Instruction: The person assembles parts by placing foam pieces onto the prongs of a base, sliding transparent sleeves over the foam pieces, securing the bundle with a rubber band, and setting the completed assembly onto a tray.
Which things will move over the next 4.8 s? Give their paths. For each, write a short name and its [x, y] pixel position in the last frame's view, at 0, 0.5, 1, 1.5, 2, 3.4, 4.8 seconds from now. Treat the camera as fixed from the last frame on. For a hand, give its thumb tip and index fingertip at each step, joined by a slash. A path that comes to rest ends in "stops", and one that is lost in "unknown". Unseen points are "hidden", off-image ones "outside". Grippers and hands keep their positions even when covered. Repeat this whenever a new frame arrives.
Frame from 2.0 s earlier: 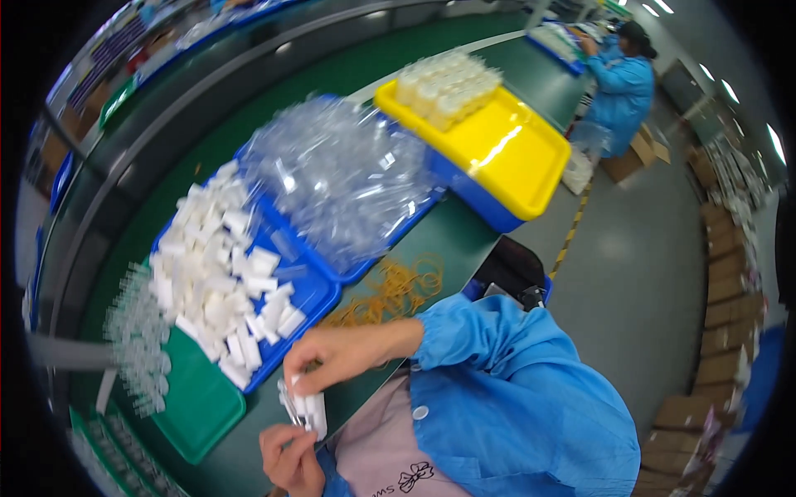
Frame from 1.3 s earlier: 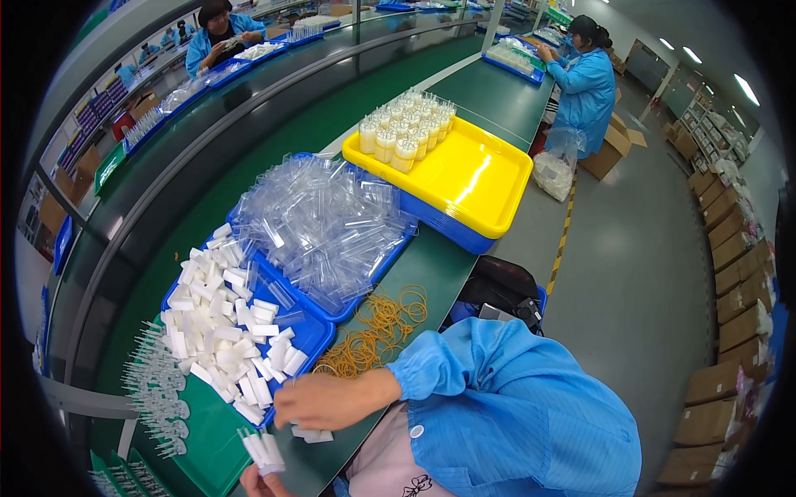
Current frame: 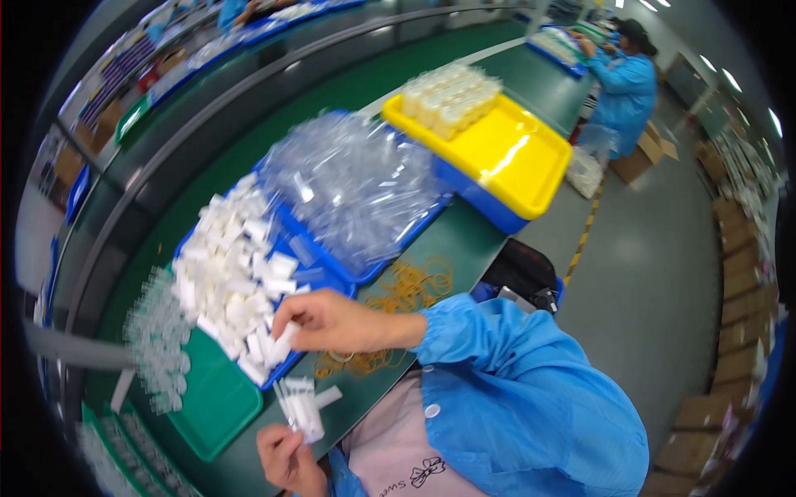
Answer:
pronged plastic base with foam pieces: [302, 413] [335, 394] [328, 391] [323, 391] [320, 392] [315, 411] [328, 404]
white foam piece: [285, 339] [315, 338] [312, 354] [315, 356] [311, 359] [302, 404] hidden
left hand: [303, 439]/[300, 432] [343, 427]/[336, 413] [335, 431]/[334, 407] [327, 425]/[327, 406] [331, 423]/[325, 408] [316, 421]/[301, 415] [339, 436]/[330, 420]
right hand: [296, 344]/[282, 335] [317, 333]/[298, 317] [317, 351]/[294, 339] [322, 352]/[304, 343] [318, 356]/[304, 348] [312, 406]/[302, 394] [293, 366]/[291, 355]

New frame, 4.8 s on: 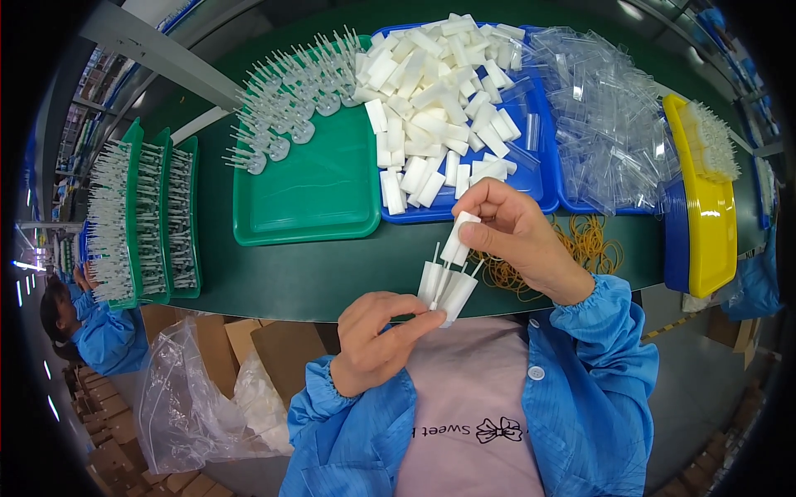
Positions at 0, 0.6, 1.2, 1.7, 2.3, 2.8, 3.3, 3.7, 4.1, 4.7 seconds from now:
pronged plastic base with foam pieces: [445, 292] [444, 290] [446, 294] [377, 259] [369, 262] [381, 266] [383, 265] [380, 267] [378, 267] [395, 257]
white foam piece: [460, 239] [462, 253] [455, 293] hidden hidden hidden hidden hidden hidden hidden
left hand: [421, 330]/[440, 312] [424, 329]/[445, 316] [441, 329]/[425, 308] [384, 286]/[349, 233] [370, 292]/[341, 238] [383, 297]/[356, 244] [384, 295]/[357, 246] [383, 298]/[355, 248] [380, 297]/[353, 247] [395, 291]/[367, 232]
right hand: [460, 232]/[458, 217] [465, 244]/[469, 236] [456, 294]/[461, 283] [473, 248]/[473, 238] [560, 179]/[561, 170] [520, 166]/[489, 90] [536, 177]/[494, 111] [517, 156]/[476, 122] [525, 137]/[497, 112] [501, 255]/[506, 231]

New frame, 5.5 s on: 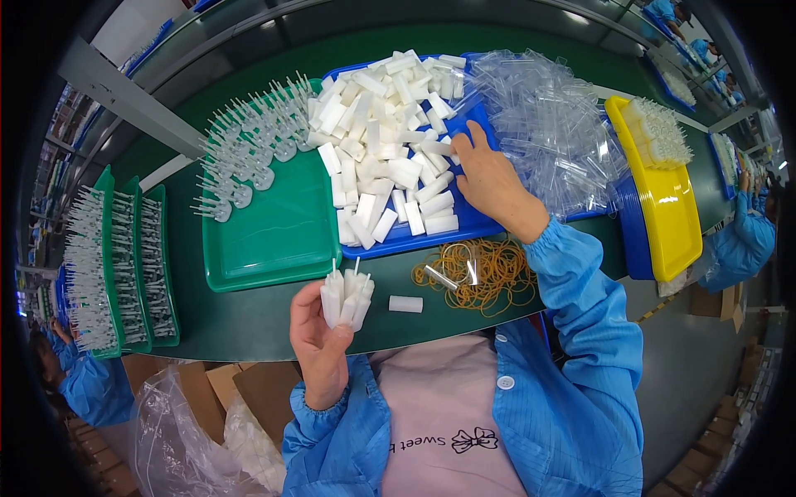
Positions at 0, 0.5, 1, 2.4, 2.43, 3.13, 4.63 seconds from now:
pronged plastic base with foam pieces: [347, 299] [344, 302] [338, 299] [327, 311] [327, 311] [350, 306] [355, 356]
left hand: [346, 328]/[319, 279] [343, 330]/[317, 284] [336, 327]/[309, 280] [326, 336]/[299, 292] [327, 335]/[301, 290] [345, 335]/[317, 283] [354, 385]/[314, 332]
right hand: [468, 177]/[456, 143] [464, 169]/[450, 137] [418, 267]/[390, 249] [479, 128]/[465, 117] [483, 141]/[466, 129] [480, 190]/[468, 177] [437, 321]/[439, 306]

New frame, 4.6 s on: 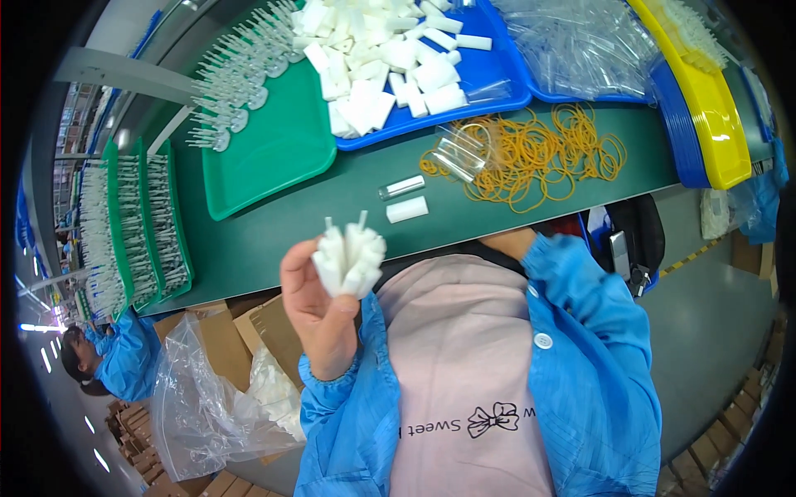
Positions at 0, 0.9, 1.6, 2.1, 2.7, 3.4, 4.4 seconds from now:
pronged plastic base with foam pieces: [348, 261] [435, 208] [420, 195] [420, 207] [415, 210] [408, 204] [403, 215]
transparent plastic sleeve: hidden [514, 188] [482, 183] [481, 201] [468, 199] [459, 201] [452, 207]
left hand: [344, 295]/[303, 237] [404, 238]/[420, 202] [438, 232]/[415, 184] [435, 236]/[418, 198] [434, 234]/[416, 202] [418, 218]/[408, 190] [427, 231]/[403, 203]
right hand: [464, 233]/[465, 216] [507, 227]/[533, 149] [474, 215]/[509, 152] [473, 226]/[507, 173] [474, 224]/[486, 169] [472, 223]/[487, 180] [472, 206]/[473, 184]

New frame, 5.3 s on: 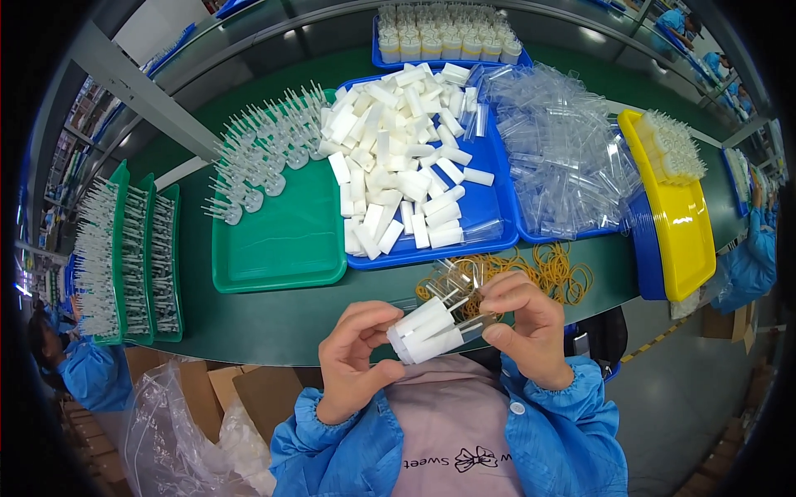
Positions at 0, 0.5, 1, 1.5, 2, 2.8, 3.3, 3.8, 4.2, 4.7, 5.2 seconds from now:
pronged plastic base with foam pieces: [423, 332] [430, 329] [437, 342] [437, 339] [391, 312] [351, 309] [373, 308] [402, 318] [409, 321] [410, 329] [410, 337]
transparent plastic sleeve: [453, 338] [457, 333] [452, 349] [447, 346] [399, 327] [352, 321] [378, 320] [412, 329] [418, 332] hidden hidden
transparent plastic sleeve: hidden hidden hidden hidden hidden [437, 286] [458, 271] [458, 286] [450, 293] [455, 327] [450, 332]
left hand: [404, 368]/[392, 310] [411, 362]/[396, 318] [420, 370]/[408, 336] [423, 370]/[410, 333] [379, 346]/[363, 304] [327, 343]/[325, 295] [349, 339]/[340, 297] [404, 354]/[383, 313] [412, 356]/[393, 317] [412, 359]/[399, 325] [421, 357]/[412, 334]
right hand: [479, 333]/[485, 308] [485, 332]/[494, 311] [472, 357]/[480, 338] [468, 353]/[474, 335] [475, 264]/[471, 237] [445, 295]/[452, 279] [461, 280]/[455, 256] [454, 294]/[450, 252] [441, 312]/[444, 258] [437, 345]/[457, 293] [443, 326]/[466, 318]

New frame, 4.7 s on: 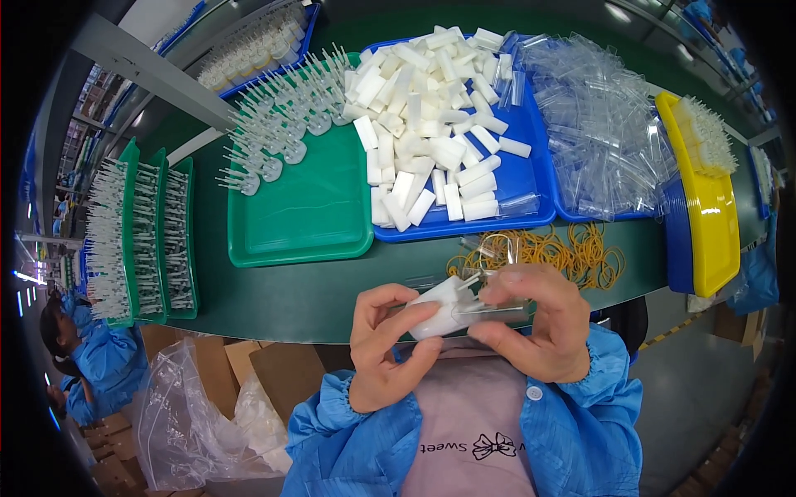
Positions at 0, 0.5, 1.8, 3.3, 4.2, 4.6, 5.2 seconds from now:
pronged plastic base with foam pieces: [442, 309] [442, 318] [426, 328] [425, 318] [438, 298] [449, 301] [459, 313]
transparent plastic sleeve: [495, 312] [486, 315] [466, 324] [463, 314] [470, 298] [477, 308] [469, 325]
left hand: [442, 341]/[431, 304] [452, 339]/[445, 315] [425, 337]/[430, 311] [429, 322]/[427, 304] [414, 324]/[407, 277] [433, 338]/[415, 292] [445, 352]/[430, 308]
right hand: [473, 330]/[500, 275] [480, 309]/[504, 301] [482, 337]/[472, 318] [486, 330]/[488, 316] [506, 299]/[507, 274] [506, 310]/[519, 292] [488, 332]/[501, 314]

